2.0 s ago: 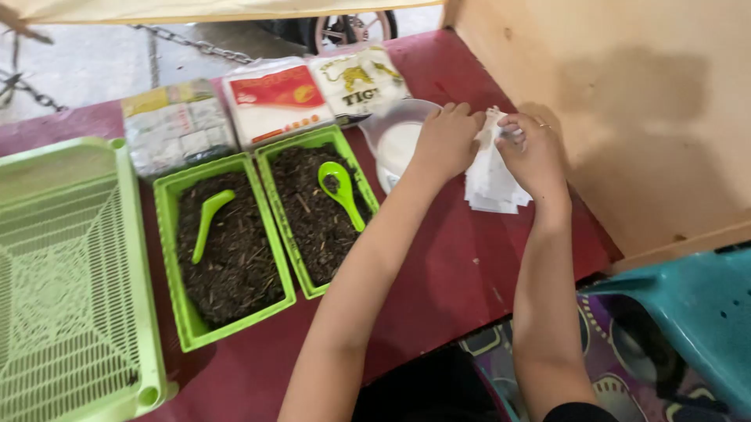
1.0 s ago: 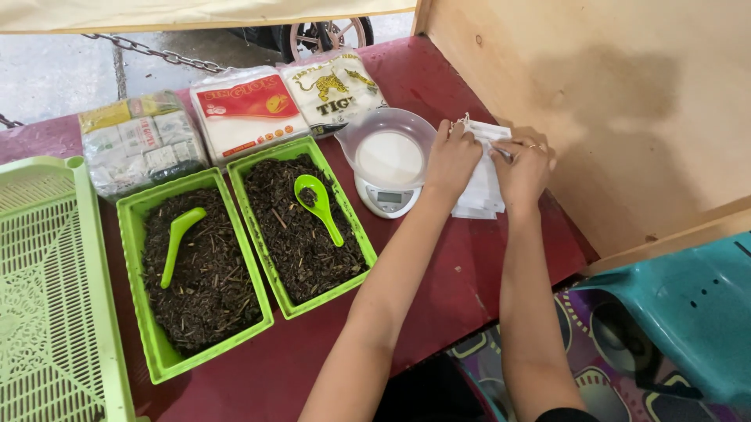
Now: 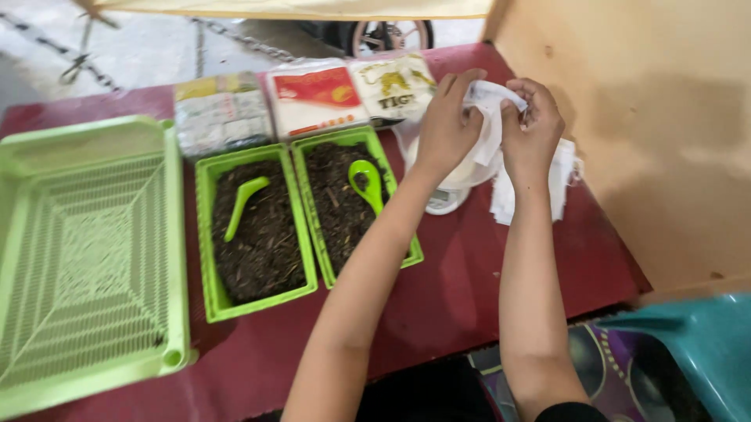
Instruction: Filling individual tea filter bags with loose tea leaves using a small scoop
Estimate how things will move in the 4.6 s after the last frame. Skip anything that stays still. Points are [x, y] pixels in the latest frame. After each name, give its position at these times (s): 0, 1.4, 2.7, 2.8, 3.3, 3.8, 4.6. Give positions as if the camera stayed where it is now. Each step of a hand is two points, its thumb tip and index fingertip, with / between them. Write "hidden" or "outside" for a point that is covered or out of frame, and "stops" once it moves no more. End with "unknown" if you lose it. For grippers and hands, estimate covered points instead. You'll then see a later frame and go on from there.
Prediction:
white drawstring tea filter bag: [483, 131] [272, 190] [276, 185] [281, 189] stops
left hand: [472, 114]/[485, 73] [286, 172]/[279, 152] [293, 166]/[291, 163] [302, 167]/[297, 166] [302, 164]/[303, 160] [288, 160]/[301, 153] [307, 170]/[307, 163]
right hand: [509, 104]/[510, 86] [316, 164]/[306, 162] [319, 172]/[300, 154] [314, 174]/[301, 158] [327, 159]/[314, 154] [327, 154]/[315, 149] [326, 165]/[322, 149]

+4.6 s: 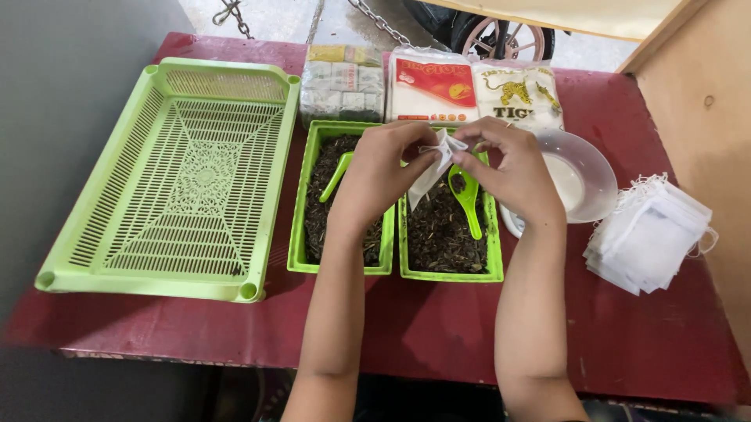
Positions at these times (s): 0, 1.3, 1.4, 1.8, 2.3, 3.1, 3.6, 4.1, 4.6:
white drawstring tea filter bag: [432, 166] [433, 165] [438, 160] [434, 140] [443, 142] [430, 155] [430, 155] [411, 142] [412, 143]
green plastic scoop: [467, 198] [467, 198] [467, 198] [467, 198] [467, 198] [467, 198] [467, 198] [464, 197] [469, 166]
left hand: [437, 157]/[440, 149] [424, 142]/[427, 135] [428, 145]/[427, 135] [423, 147]/[419, 142] [439, 168]/[422, 109] [411, 180]/[422, 140] [435, 191]/[431, 137] [404, 174]/[400, 136] [403, 173]/[400, 138]
right hand: [454, 156]/[453, 139] [456, 145]/[452, 132] [462, 144]/[457, 128] [447, 148]/[449, 134] [461, 143]/[469, 144] [472, 147]/[458, 128] [453, 150]/[447, 139] [463, 229]/[470, 190] [477, 185]/[482, 170]

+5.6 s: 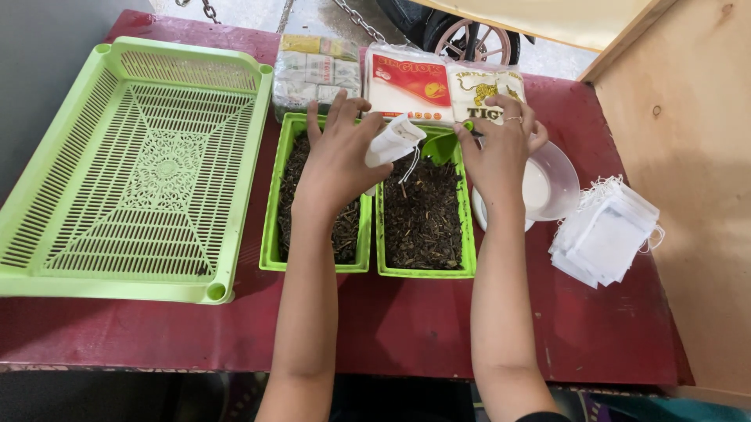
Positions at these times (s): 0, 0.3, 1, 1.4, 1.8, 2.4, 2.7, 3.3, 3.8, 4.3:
white drawstring tea filter bag: [394, 142] [397, 147] [397, 151] [387, 161] [398, 172] [409, 160] [406, 153] [396, 146] stops
green plastic scoop: [448, 143] [447, 154] [452, 156] [470, 145] [475, 139] [457, 132] [457, 124] [467, 141] [444, 143] [444, 151]
left hand: [386, 171]/[383, 134] [393, 178]/[385, 140] [392, 178]/[387, 143] [383, 187]/[372, 159] [391, 199]/[382, 166] [416, 188]/[400, 141] [421, 178]/[394, 132] [401, 175]/[383, 135] [397, 179]/[384, 142] [397, 180]/[382, 145]
right hand: [460, 127]/[467, 130] [454, 136]/[464, 144] [472, 136]/[478, 144] [502, 123]/[504, 130] [521, 115]/[516, 126] [486, 126]/[482, 122] [490, 141]/[487, 121] [492, 122]/[500, 124] [458, 127]/[461, 131] [455, 134]/[458, 136]

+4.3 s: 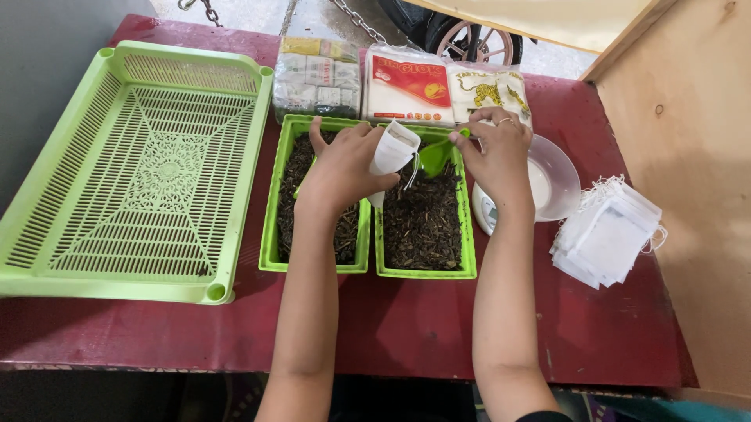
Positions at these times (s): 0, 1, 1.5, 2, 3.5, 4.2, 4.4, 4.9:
white drawstring tea filter bag: [393, 152] [391, 152] [392, 153] [389, 154] [406, 164] [396, 154] [394, 154] [397, 148]
green plastic scoop: [442, 151] [435, 146] [445, 158] [451, 153] [460, 122] [473, 120] [448, 154] [439, 160]
left hand: [395, 180]/[381, 146] [393, 180]/[381, 142] [394, 184]/[381, 143] [392, 184]/[381, 143] [411, 186]/[396, 162] [399, 179]/[392, 146] [402, 179]/[381, 149] [407, 175]/[386, 142]
right hand: [453, 135]/[457, 136] [448, 142]/[449, 138] [460, 139]/[467, 144] [476, 133]/[483, 141] [496, 114]/[491, 111] [505, 105]/[509, 112] [469, 132]/[481, 135] [469, 134]/[479, 131]

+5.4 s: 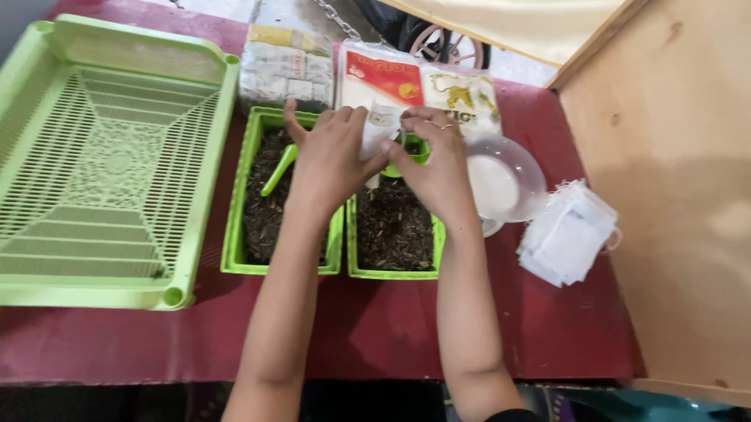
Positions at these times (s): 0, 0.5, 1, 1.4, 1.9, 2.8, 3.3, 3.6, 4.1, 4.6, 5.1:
white drawstring tea filter bag: [380, 132] [401, 133] [398, 123] [409, 119] [417, 111] [415, 125] [411, 106] [414, 115] [418, 129] [418, 135] [418, 139]
left hand: [390, 150]/[363, 127] [394, 174]/[366, 127] [387, 168]/[384, 146] [382, 167]/[377, 141] [387, 159]/[380, 146] [388, 167]/[391, 140] [388, 162]/[384, 148] [385, 159]/[389, 145] [396, 169]/[397, 143] [403, 177]/[407, 152] [400, 138]/[401, 131]
right hand: [385, 147]/[399, 132] [426, 133]/[430, 130] [405, 156]/[416, 131] [402, 150]/[400, 137] [399, 158]/[392, 135] [401, 150]/[402, 132] [399, 157]/[405, 140] [409, 161]/[412, 144] [405, 136]/[412, 111] [399, 146]/[407, 117] [410, 149]/[419, 112]

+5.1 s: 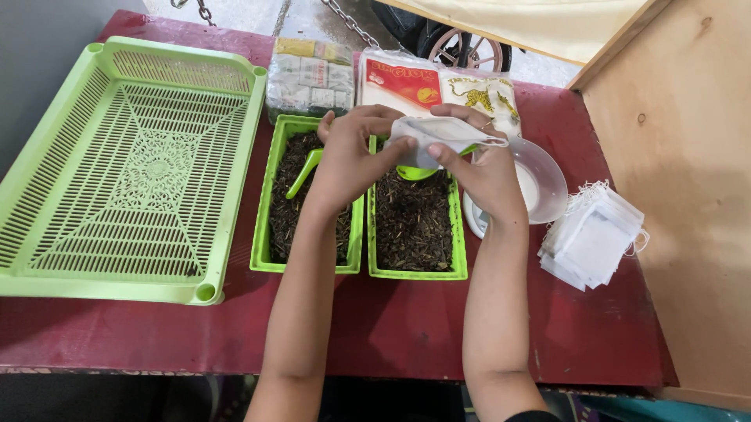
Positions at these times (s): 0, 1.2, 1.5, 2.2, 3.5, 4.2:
white drawstring tea filter bag: [434, 140] [423, 130] [424, 144] [422, 158] [412, 156] [419, 161]
left hand: [416, 139]/[418, 132] [420, 153]/[415, 152] [417, 165]/[412, 153] [416, 147]/[419, 136] [404, 132]/[406, 129] [412, 143]/[417, 135]
right hand: [427, 149]/[435, 113] [415, 143]/[421, 143] [427, 141]/[430, 125] [426, 143]/[427, 129] [433, 144]/[431, 135] [439, 142]/[448, 141]

